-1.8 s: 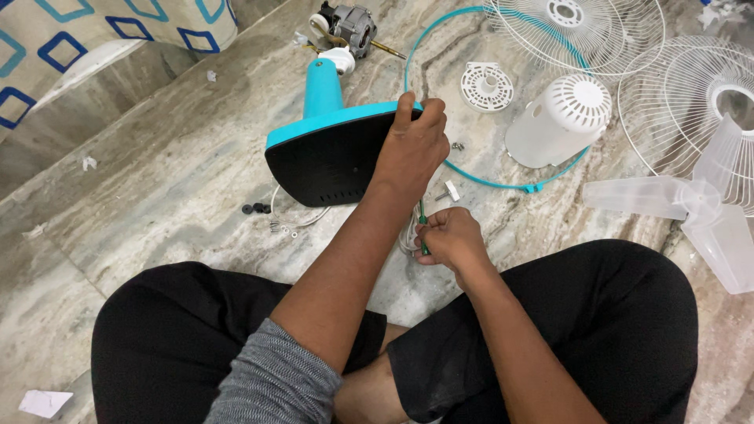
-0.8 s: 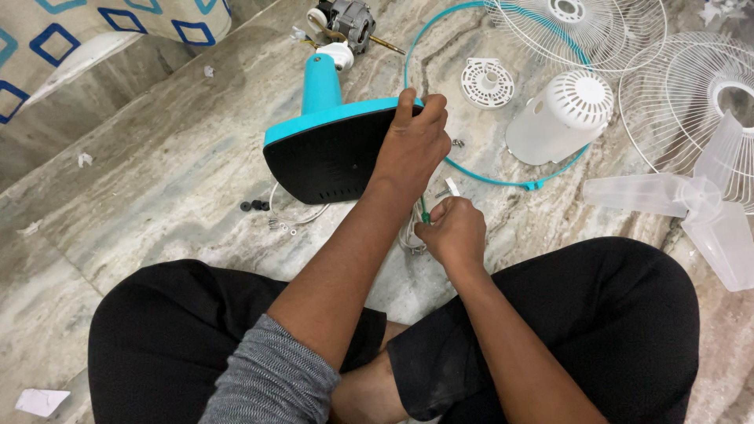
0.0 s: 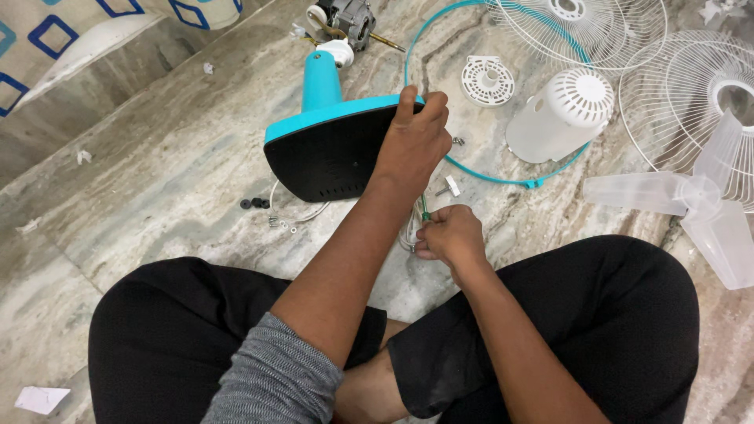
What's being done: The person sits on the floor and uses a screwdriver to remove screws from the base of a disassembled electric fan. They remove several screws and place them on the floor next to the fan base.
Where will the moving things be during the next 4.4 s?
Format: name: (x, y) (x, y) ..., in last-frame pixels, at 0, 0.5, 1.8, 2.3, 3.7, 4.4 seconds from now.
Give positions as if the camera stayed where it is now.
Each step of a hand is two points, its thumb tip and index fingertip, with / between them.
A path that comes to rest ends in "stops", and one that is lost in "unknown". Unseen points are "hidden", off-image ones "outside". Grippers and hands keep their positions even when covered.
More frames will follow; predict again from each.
right hand: (427, 227)/(423, 227) (420, 227)/(432, 224) (417, 224)/(436, 218) (424, 229)/(426, 219) stops

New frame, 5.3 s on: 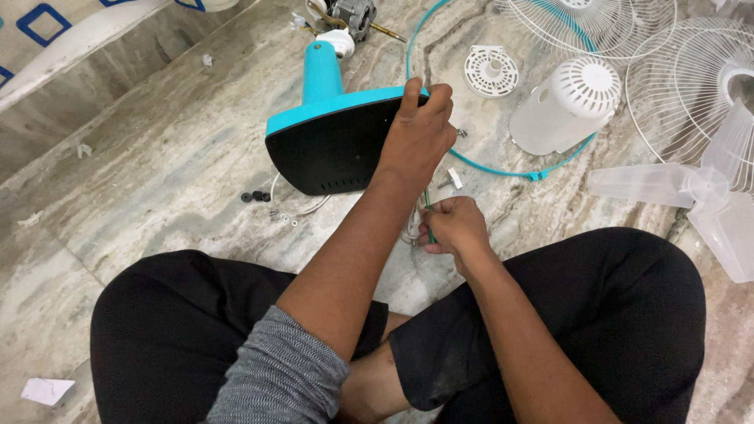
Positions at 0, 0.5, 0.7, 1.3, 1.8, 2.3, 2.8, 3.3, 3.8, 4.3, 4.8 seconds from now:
green-handled screwdriver: (428, 208) (447, 197) (449, 181) (461, 169) (455, 171) (402, 185) (401, 187) (397, 189) (381, 195) (352, 217) (302, 240)
small black rubber foot: hidden hidden hidden hidden hidden (357, 197) (360, 206) (356, 206) (296, 202) (240, 199) (242, 201)
small metal screw: hidden hidden hidden hidden hidden hidden hidden (358, 202) (346, 207) (335, 228) hidden
left hand: (427, 142)/(433, 135) (426, 140)/(431, 136) (427, 137)/(430, 133) (435, 171)/(441, 158) (392, 236)/(398, 200) (352, 199)/(354, 189) (361, 208)/(363, 208) (352, 206)/(355, 203) (330, 221)/(327, 203) (240, 213)/(235, 197) (244, 218)/(246, 197)
right hand: (424, 212)/(420, 221) (437, 214)/(436, 201) (434, 186)/(425, 190) (434, 167)/(435, 171) (417, 174)/(426, 174) (365, 199)/(371, 201) (365, 200)/(372, 200) (362, 205)/(361, 202) (348, 214)/(349, 211) (336, 228)/(331, 225) (293, 251)/(292, 240)

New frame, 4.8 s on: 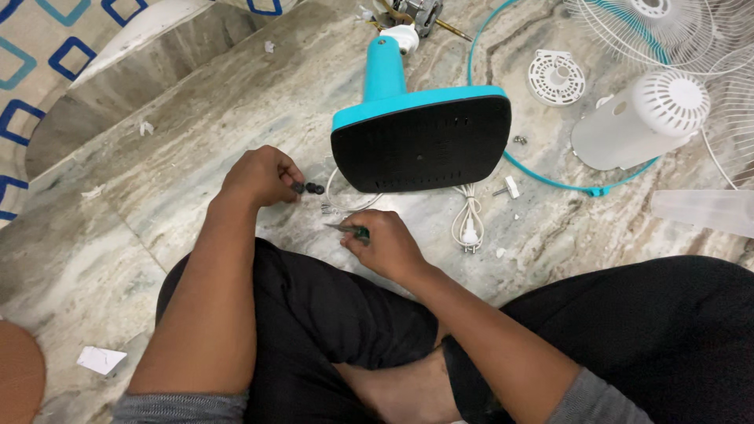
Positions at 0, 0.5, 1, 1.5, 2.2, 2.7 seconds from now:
green-handled screwdriver: (352, 231) (349, 232) (320, 235) (321, 228) (347, 231) (310, 162)
left hand: (294, 204)/(297, 183) (292, 205)/(295, 185) (286, 199)/(296, 179) (284, 190)/(299, 167) (290, 176)/(297, 153) (299, 173)/(292, 165)
right hand: (343, 241)/(343, 230) (346, 240)/(346, 234) (332, 235)/(328, 229) (334, 229)/(329, 226) (345, 239)/(341, 230) (300, 169)/(308, 168)

